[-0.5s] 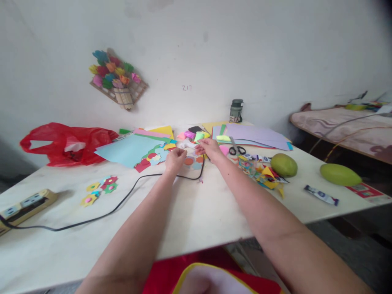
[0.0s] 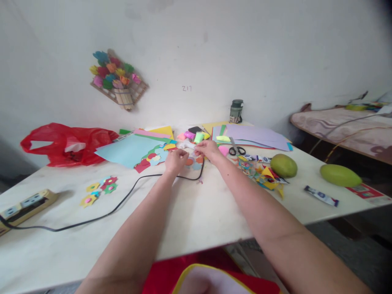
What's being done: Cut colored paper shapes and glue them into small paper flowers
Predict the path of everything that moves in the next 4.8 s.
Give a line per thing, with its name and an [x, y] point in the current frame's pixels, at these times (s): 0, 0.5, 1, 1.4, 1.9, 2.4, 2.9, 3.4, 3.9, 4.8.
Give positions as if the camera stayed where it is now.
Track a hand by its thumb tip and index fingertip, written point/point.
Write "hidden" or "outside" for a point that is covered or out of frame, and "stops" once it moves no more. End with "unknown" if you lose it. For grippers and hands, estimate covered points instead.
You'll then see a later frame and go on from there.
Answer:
light blue paper flower: [196, 167] [196, 165] [196, 163] [194, 159] [187, 151] [186, 152] [184, 150] [182, 150] [177, 149] [174, 146]
left hand: [188, 155]/[188, 156] [196, 167]/[191, 164] [195, 165]/[194, 163] [192, 162]/[192, 157] [190, 152]/[183, 152] [189, 153]/[184, 153] [186, 153]/[181, 156] [185, 153]/[183, 155] [179, 150]/[175, 153] [176, 147]/[172, 150]
right hand: [194, 146]/[196, 148] [198, 144]/[199, 146] [198, 143]/[200, 146] [202, 144]/[202, 143] [198, 144]/[200, 145] [196, 146]/[196, 147] [195, 147]/[197, 150] [195, 147]/[197, 151] [204, 138]/[204, 143] [217, 139]/[217, 140]

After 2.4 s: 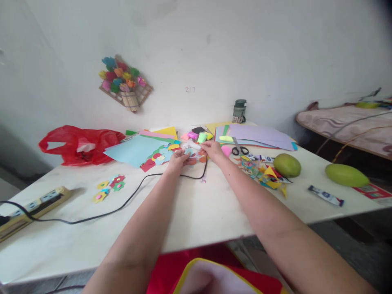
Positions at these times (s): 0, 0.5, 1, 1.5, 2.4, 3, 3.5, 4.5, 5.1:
light blue paper flower: [189, 152] [187, 150] [186, 150] [181, 148] [178, 146] [181, 149] [183, 152] [170, 150] [168, 150]
left hand: [192, 153]/[188, 152] [190, 153]/[185, 155] [189, 153]/[187, 154] [183, 149]/[179, 152] [180, 147]/[176, 150] unknown
right hand: [200, 146]/[200, 147] [198, 147]/[200, 150] [198, 147]/[200, 151] [207, 138]/[208, 143] [220, 139]/[220, 140] [195, 149]/[197, 152] [195, 149]/[195, 152] [185, 151]/[184, 155] [183, 151]/[182, 155]

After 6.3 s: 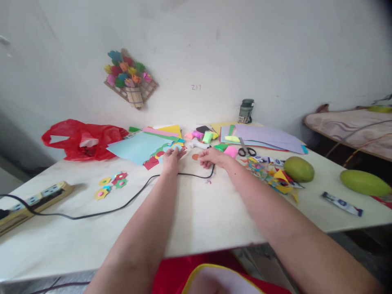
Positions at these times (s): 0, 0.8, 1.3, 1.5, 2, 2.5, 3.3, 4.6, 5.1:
light blue paper flower: [176, 148] [183, 150] stops
left hand: [179, 147]/[176, 151] [188, 151]/[184, 152] stops
right hand: [197, 161]/[199, 160] [193, 156]/[195, 158] [196, 153]/[196, 157] [195, 155]/[196, 157] [193, 157]/[196, 157] [194, 157]/[194, 155] [192, 158]/[193, 156] [195, 153]/[195, 159] [195, 154]/[195, 158]

